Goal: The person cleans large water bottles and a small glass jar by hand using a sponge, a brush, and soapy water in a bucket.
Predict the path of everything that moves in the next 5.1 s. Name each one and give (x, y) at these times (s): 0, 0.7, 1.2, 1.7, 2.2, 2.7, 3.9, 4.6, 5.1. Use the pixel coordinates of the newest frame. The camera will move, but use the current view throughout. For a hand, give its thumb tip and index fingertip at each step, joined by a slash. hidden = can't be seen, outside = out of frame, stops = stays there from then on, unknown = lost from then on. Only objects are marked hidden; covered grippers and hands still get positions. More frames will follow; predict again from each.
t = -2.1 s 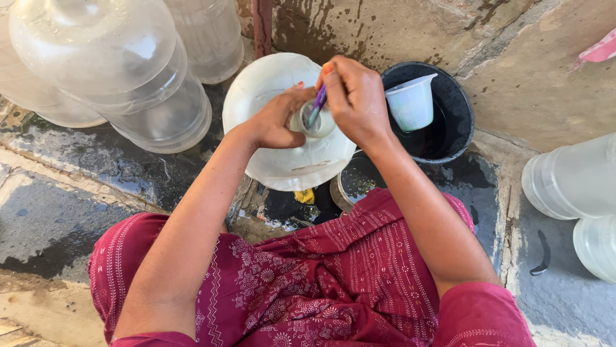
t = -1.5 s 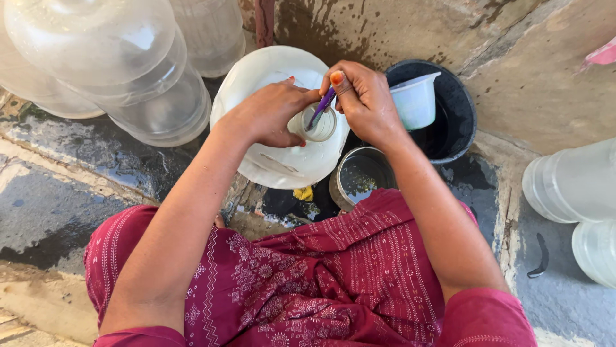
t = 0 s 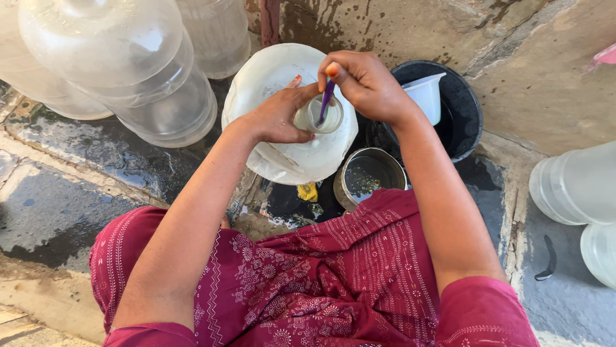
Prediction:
purple toothbrush: (327, 95) (330, 88) (330, 85) (334, 86) (338, 86) (351, 76) (342, 86) (377, 93) (377, 93)
left hand: (310, 139)/(328, 87) (322, 124)/(316, 77) (319, 129)/(320, 86) (321, 128)/(322, 79) (319, 129)/(321, 81) (319, 129)/(322, 83) (311, 130)/(324, 84) stops
right hand: (324, 67)/(324, 85) (346, 58)/(333, 74) (342, 55)/(335, 71) (351, 57)/(340, 73) (362, 60)/(349, 69) (383, 43)/(370, 50) (356, 52)/(348, 65) (397, 70)/(384, 78) (391, 65)/(381, 76)

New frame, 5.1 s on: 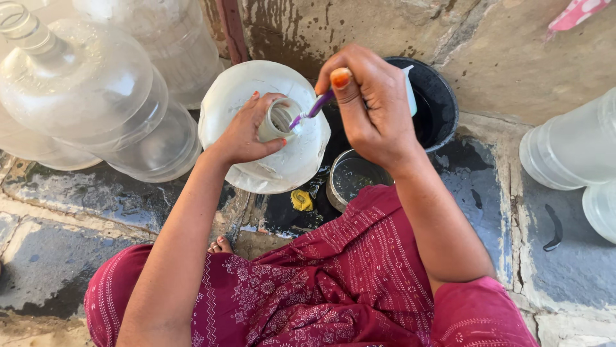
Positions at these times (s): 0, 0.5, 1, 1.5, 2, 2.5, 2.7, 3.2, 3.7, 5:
purple toothbrush: (321, 102) (286, 109) (287, 114) (286, 119) (279, 124) (278, 126) (292, 123) (288, 116) (300, 112) (281, 125)
left hand: (283, 142)/(285, 100) (289, 138)/(269, 91) (286, 152)/(275, 95) (282, 151)/(276, 102) (282, 152)/(276, 98) (292, 156)/(277, 99) (289, 149)/(279, 106) (274, 157)/(277, 110) (292, 152)/(279, 105) (299, 155)/(273, 88)
right hand: (327, 75)/(321, 86) (286, 97)/(287, 94) (283, 93)/(286, 99) (283, 93)/(286, 100) (279, 106)/(280, 106) (281, 111)/(281, 109) (292, 105)/(299, 111) (296, 92)/(295, 100) (310, 80)/(311, 94) (275, 105)/(283, 114)

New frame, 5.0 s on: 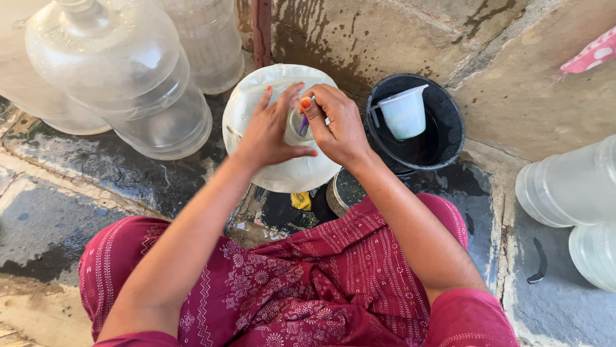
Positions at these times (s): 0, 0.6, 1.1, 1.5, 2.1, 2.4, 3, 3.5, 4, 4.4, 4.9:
purple toothbrush: (305, 121) (303, 123) (337, 105) (309, 108) (325, 103) (306, 114) (311, 110) (311, 109) (310, 110) hidden hidden
left hand: (314, 154)/(299, 85) (299, 175)/(298, 88) (284, 155)/(295, 96) (290, 145)/(287, 92) (294, 152)/(292, 97) (292, 162)/(294, 101) (308, 155)/(289, 94) (301, 172)/(291, 93) (288, 179)/(287, 87) (285, 182)/(278, 81) (290, 216)/(281, 157)
right hand: (302, 101)/(308, 111) (302, 106)/(307, 113) (362, 73)/(352, 82) (313, 83)/(316, 96) (345, 71)/(337, 85) (304, 84)/(309, 97) (308, 83)/(314, 95) (309, 84)/(314, 95) (309, 98)/(311, 99) (299, 131)/(301, 118) (295, 133)/(298, 123)

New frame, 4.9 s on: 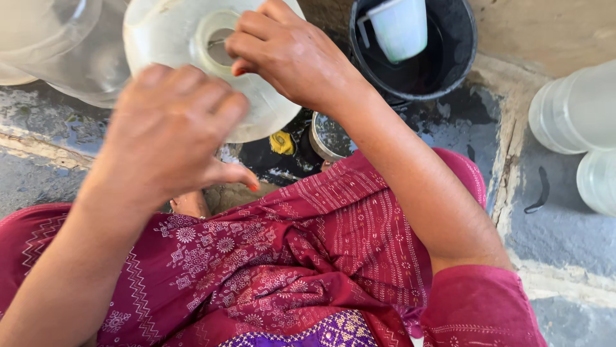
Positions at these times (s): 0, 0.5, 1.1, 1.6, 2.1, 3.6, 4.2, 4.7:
large dented translucent water bottle: (216, 56) (233, 47) (243, 34) (222, 56) (223, 73) (230, 72) (222, 68) (225, 68)
purple toothbrush: hidden hidden hidden hidden (237, 65) (267, 33) (246, 22) (235, 55)
left hand: (245, 186)/(224, 107) (345, 118)/(348, 89) (356, 114)/(360, 78) (310, 183)/(316, 155) (255, 101)/(261, 21) (250, 101)/(251, 28) (241, 92)/(242, 29) (246, 94)/(254, 36)
right hand: (241, 70)/(242, 52) (259, 74)/(255, 52) (261, 85)/(262, 63) (255, 66)/(257, 51) (238, 54)/(240, 48) outside/(282, 7) outside (252, 44)/(242, 41)

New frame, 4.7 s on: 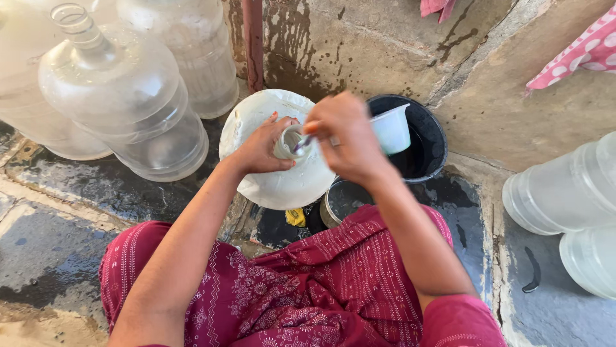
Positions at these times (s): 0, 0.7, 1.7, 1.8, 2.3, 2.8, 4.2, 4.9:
purple toothbrush: (308, 140) (307, 139) (315, 126) (333, 118) (342, 120) (331, 125) (313, 127) (341, 115)
left hand: (290, 167)/(300, 131) (305, 166)/(304, 126) (300, 167)/(302, 124) (299, 167)/(302, 125) (300, 164)/(301, 124) (301, 163)/(301, 124) (305, 154)/(294, 115) (295, 168)/(302, 122)
right hand: (317, 135)/(314, 133) (312, 117)/(311, 125) (330, 104)/(323, 114) (357, 91)/(344, 102) (364, 86)/(353, 99) (339, 102)/(338, 112) (314, 110)/(316, 118) (361, 85)/(349, 97)

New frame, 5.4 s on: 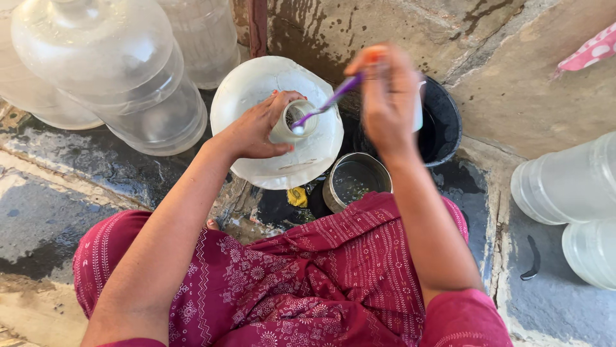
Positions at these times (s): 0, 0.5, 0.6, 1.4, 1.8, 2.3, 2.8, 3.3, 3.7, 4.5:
purple toothbrush: (335, 97) (322, 106) (335, 108) (305, 126) (306, 130) (306, 130) (310, 118) (318, 122) (314, 135) (314, 120)
left hand: (287, 150)/(300, 100) (278, 141)/(304, 104) (280, 141)/(304, 105) (286, 145)/(307, 103) (290, 146)/(310, 101) (293, 149)/(314, 110) (293, 150)/(312, 106) (312, 152)/(312, 109) (292, 163)/(309, 123) (297, 156)/(316, 111)
right hand: (368, 58)/(352, 67) (341, 69)/(336, 85) (355, 72)/(347, 89) (300, 95)/(310, 111) (301, 103)/(312, 119) (305, 117)/(309, 119) (309, 87)/(314, 106) (324, 94)/(322, 112) (310, 114)/(317, 120) (318, 90)/(319, 108)

